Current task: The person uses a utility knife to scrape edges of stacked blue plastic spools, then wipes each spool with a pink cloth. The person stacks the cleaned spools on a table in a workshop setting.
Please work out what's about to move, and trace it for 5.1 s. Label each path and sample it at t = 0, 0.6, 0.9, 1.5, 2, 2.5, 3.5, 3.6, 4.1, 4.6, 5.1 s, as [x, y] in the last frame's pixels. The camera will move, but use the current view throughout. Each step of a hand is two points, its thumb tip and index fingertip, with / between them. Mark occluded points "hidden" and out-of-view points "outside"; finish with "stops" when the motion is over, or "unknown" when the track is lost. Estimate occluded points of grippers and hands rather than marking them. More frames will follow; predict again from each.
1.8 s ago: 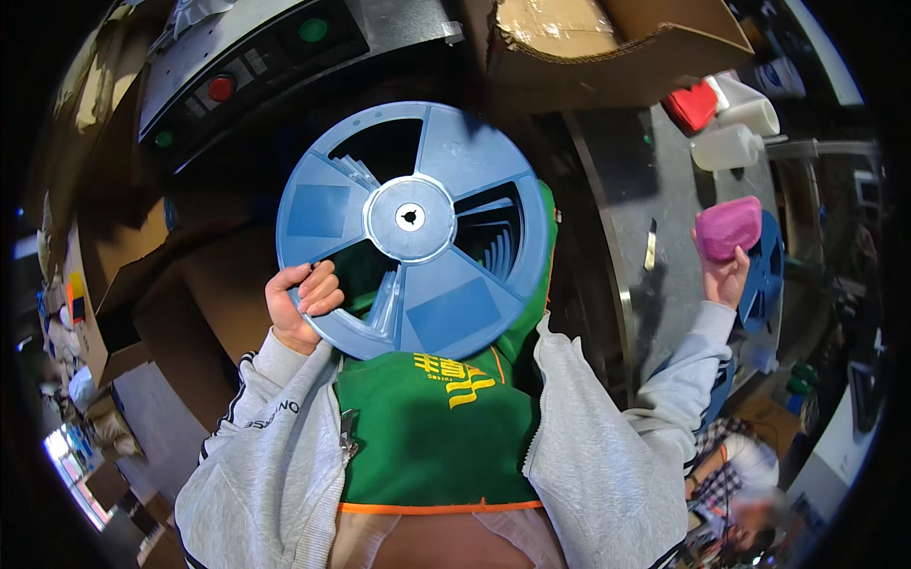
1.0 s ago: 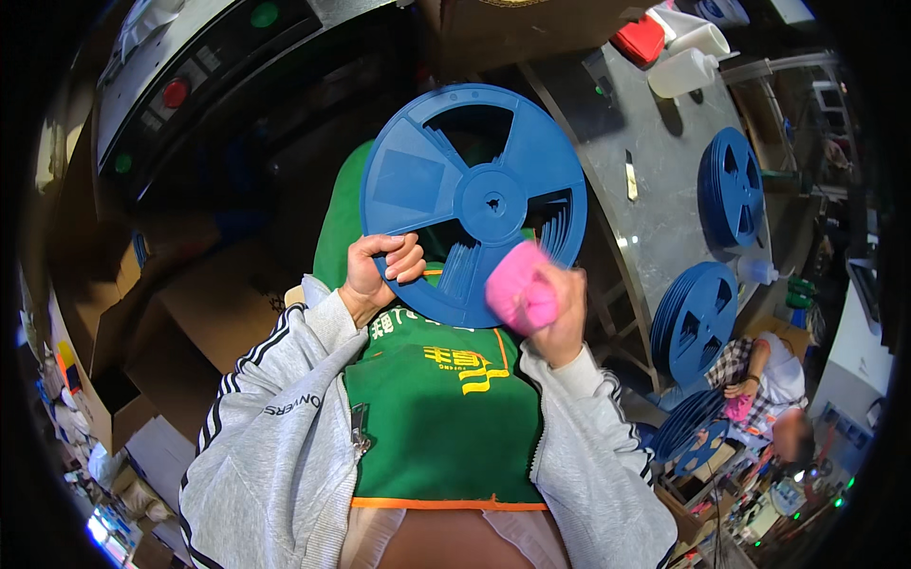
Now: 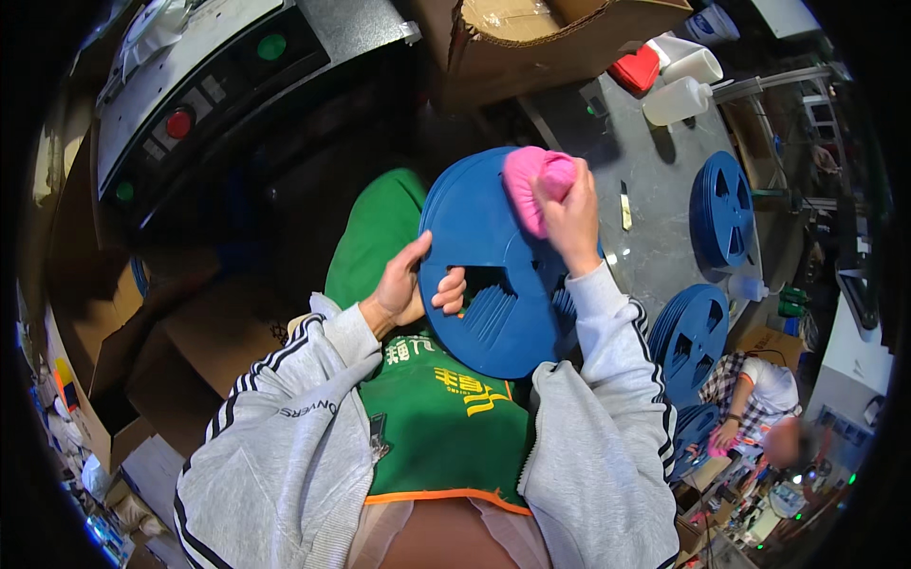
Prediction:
pink cloth: [535, 185] [455, 326] [493, 301] [564, 308] [608, 302] [677, 338] [566, 291] [591, 276] [542, 195] [448, 222] [438, 204]
blue plastic spool disc: [515, 262] [528, 257] [514, 263] [506, 247] [521, 244] [526, 236] [303, 259] [303, 256] [312, 253] stops
left hand: [429, 231]/[457, 273] [417, 217]/[454, 238] [422, 218]/[428, 247] [415, 217]/[404, 249] [437, 235]/[428, 213] [445, 242]/[432, 211] [423, 223]/[426, 243] [424, 224]/[426, 244] [435, 236]/[434, 251] [423, 208]/[447, 223] [422, 209]/[442, 231]
right hand: [536, 186]/[553, 166] [476, 330]/[467, 311] [511, 302]/[519, 282] [564, 314]/[577, 300] [604, 296]/[620, 267] [705, 337]/[678, 316] [556, 301]/[568, 289] [576, 278]/[592, 269] [528, 219]/[534, 187] [470, 257]/[467, 233] [453, 220]/[449, 196]

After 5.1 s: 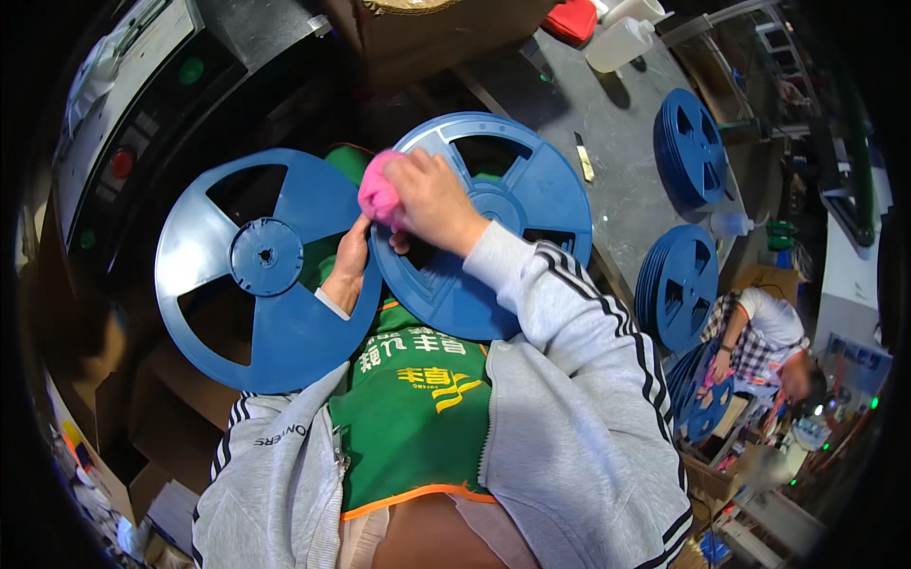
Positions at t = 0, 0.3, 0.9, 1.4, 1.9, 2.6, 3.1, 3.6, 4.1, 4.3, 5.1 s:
pink cloth: [382, 188] [532, 218] [605, 263] [673, 254] [540, 176] [510, 132] [462, 173] [389, 198] [488, 194] [461, 293] [545, 207]
blue plastic spool disc: [487, 220] [480, 225] [480, 226] [472, 206] [264, 269] [262, 249] [269, 249] [271, 247] [270, 248] [265, 250] [262, 250]
left hand: [370, 198]/[395, 216] [363, 197]/[388, 211] [371, 199]/[389, 220] [396, 221]/[395, 225] [381, 229]/[395, 222] [386, 225]/[392, 234] [391, 229]/[397, 234] [368, 204]/[390, 204] [367, 198]/[393, 220] stops
right hand: [400, 201]/[390, 178] [537, 226]/[559, 204] [618, 250]/[596, 233] [678, 230]/[633, 191] [527, 162]/[544, 147] [506, 137]/[528, 125] [451, 193]/[455, 159] [415, 213]/[403, 186] [489, 215]/[498, 197] [471, 294]/[464, 278] [541, 215]/[558, 205]

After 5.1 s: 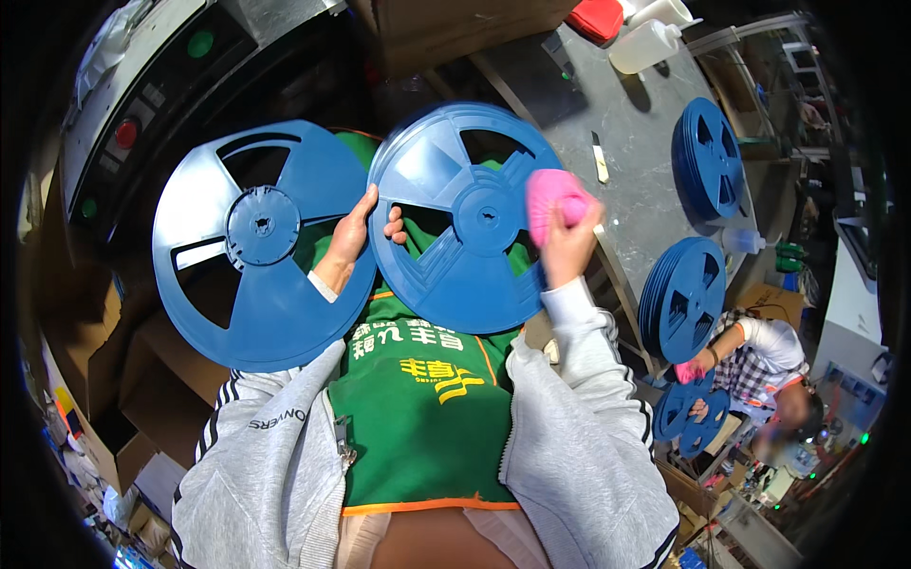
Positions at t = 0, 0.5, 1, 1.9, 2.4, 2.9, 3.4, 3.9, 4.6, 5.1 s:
pink cloth: [555, 205] [589, 281] [428, 408] [561, 168] [525, 187] [421, 151] [542, 201] [539, 287] [534, 286] [521, 185]
blue plastic spool disc: [483, 218] [484, 216] [228, 192] [259, 240] [266, 244] [270, 241] [273, 223] [267, 222] [273, 217] hidden
blue plastic spool disc: hidden hidden [469, 163] [484, 218] [478, 209] [478, 210] [479, 202] [485, 215] [345, 203] [268, 241]
left hand: [372, 184]/[391, 204] [369, 184]/[392, 191] [384, 214]/[396, 213] [388, 219]/[397, 227] [390, 223]/[398, 225] [368, 188]/[407, 212] [372, 189]/[398, 203] [371, 187]/[397, 215] [388, 212]/[398, 212] [387, 208]/[398, 221]
right hand: [551, 213]/[569, 204] [604, 264]/[594, 246] [475, 416]/[378, 268] [554, 162]/[579, 156] [512, 197]/[526, 175] [421, 168]/[425, 132] [531, 208]/[544, 190] [536, 290]/[537, 253] [645, 288]/[525, 142] [518, 194]/[533, 172]

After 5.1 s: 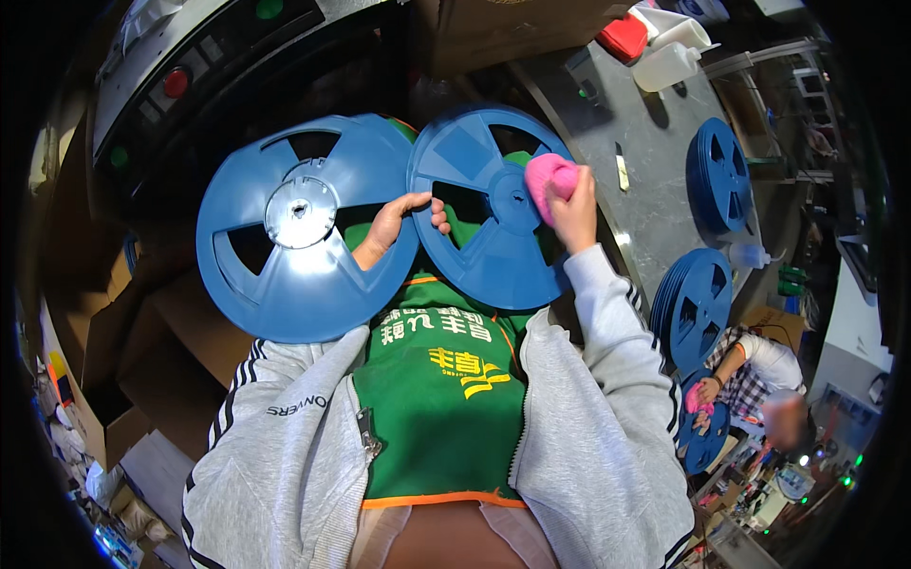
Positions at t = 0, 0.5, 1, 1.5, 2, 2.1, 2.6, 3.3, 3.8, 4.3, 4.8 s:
pink cloth: [549, 185] [577, 162] [552, 175] [446, 137] [506, 242] [573, 198] [605, 239] [565, 248] [518, 204] [551, 145] [514, 185]
blue plastic spool disc: [300, 215] [305, 196] [307, 198] [310, 193] [310, 191] [308, 190] [311, 187] [317, 177] hidden hidden hidden
blue plastic spool disc: [512, 202] [514, 205] [512, 202] [504, 199] [512, 197] [509, 195] [509, 198] [402, 83] [296, 212] [310, 194] [309, 197]
left hand: [423, 194]/[433, 207] [431, 205]/[426, 218] [429, 204]/[428, 217] [391, 169]/[426, 217] [404, 174]/[436, 196] [403, 171]/[436, 191] [425, 194]/[425, 209] [414, 206]/[429, 204] [420, 202]/[434, 206] [430, 219]/[431, 223] [432, 221]/[433, 222]
right hand: [546, 193]/[561, 173] [567, 153]/[588, 150] [538, 187]/[554, 169] [456, 150]/[455, 119] [513, 259]/[518, 236] [561, 203]/[576, 186] [608, 231]/[603, 205] [650, 246]/[540, 138] [519, 218]/[536, 195] [548, 149]/[567, 141] [515, 191]/[521, 169]

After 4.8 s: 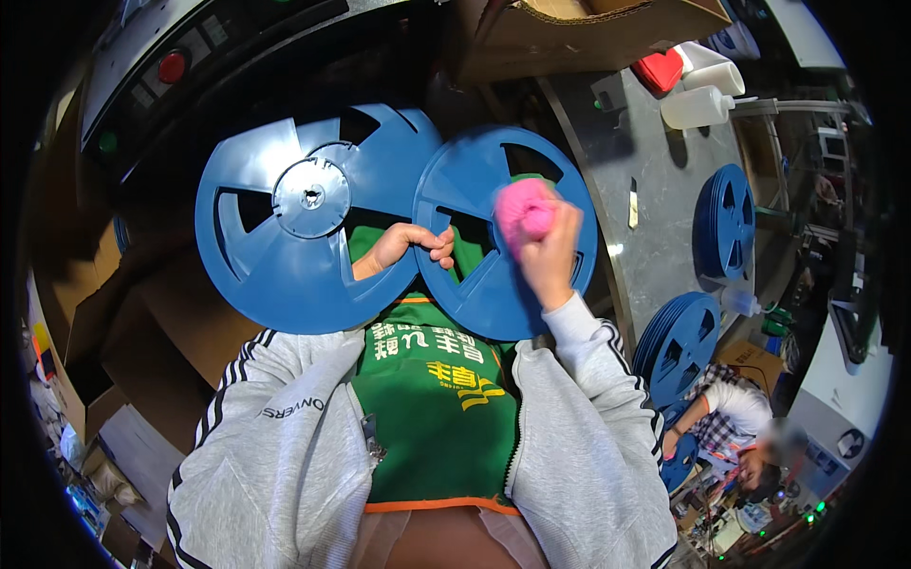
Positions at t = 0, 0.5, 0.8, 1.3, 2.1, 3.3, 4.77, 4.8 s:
pink cloth: [525, 215] [467, 146] [444, 227] [572, 219] [640, 300] [525, 247] [485, 143] [500, 143]
blue plastic spool disc: [515, 229] [513, 234] [519, 227] [518, 231] [527, 235] [308, 199] stops
left hand: [437, 242]/[437, 242] [432, 210]/[442, 237] [408, 187]/[448, 193] [415, 185]/[451, 210] [439, 218]/[443, 228] [436, 231]/[449, 238] [441, 226]/[448, 242] [436, 217]/[448, 240]
right hand: [526, 220]/[536, 199] [464, 157]/[479, 134] [444, 256]/[443, 229] [568, 232]/[584, 215] [665, 293]/[647, 268] [518, 263]/[535, 239] [495, 152]/[509, 129] [498, 151]/[512, 128]

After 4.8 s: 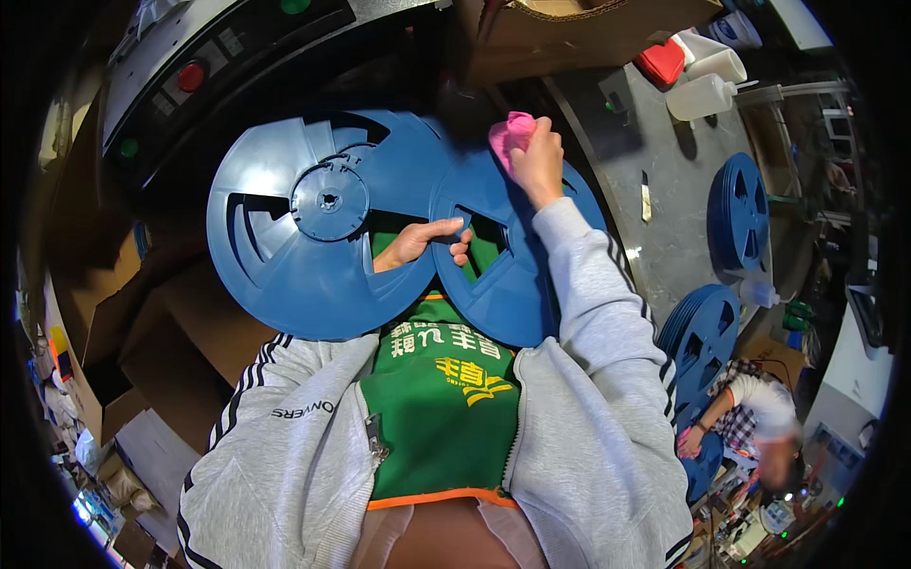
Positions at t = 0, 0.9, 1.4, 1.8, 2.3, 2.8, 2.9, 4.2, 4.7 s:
pink cloth: [511, 142] [523, 260] [626, 286] [732, 280] [570, 207] [526, 248] [490, 312] [451, 197] [481, 170]
blue plastic spool disc: [329, 203] [330, 192] [340, 184] [355, 171] hidden hidden hidden hidden hidden
blue plastic spool disc: [527, 242] [530, 241] [532, 241] [542, 237] [325, 199] [337, 180] stops
left hand: [452, 216]/[465, 238] [439, 199]/[464, 229] [450, 219]/[460, 235] [439, 219]/[463, 227] [435, 230]/[462, 229] [446, 226]/[462, 233] [446, 227]/[461, 234] [448, 240]/[460, 243] [433, 199]/[465, 235]
right hand: [509, 150]/[521, 127] [529, 273]/[541, 250] [635, 276]/[625, 267] [700, 295]/[674, 201] [562, 198]/[575, 182] [529, 260]/[540, 233] [492, 323]/[494, 293] [474, 196]/[474, 169] [484, 182]/[492, 156]

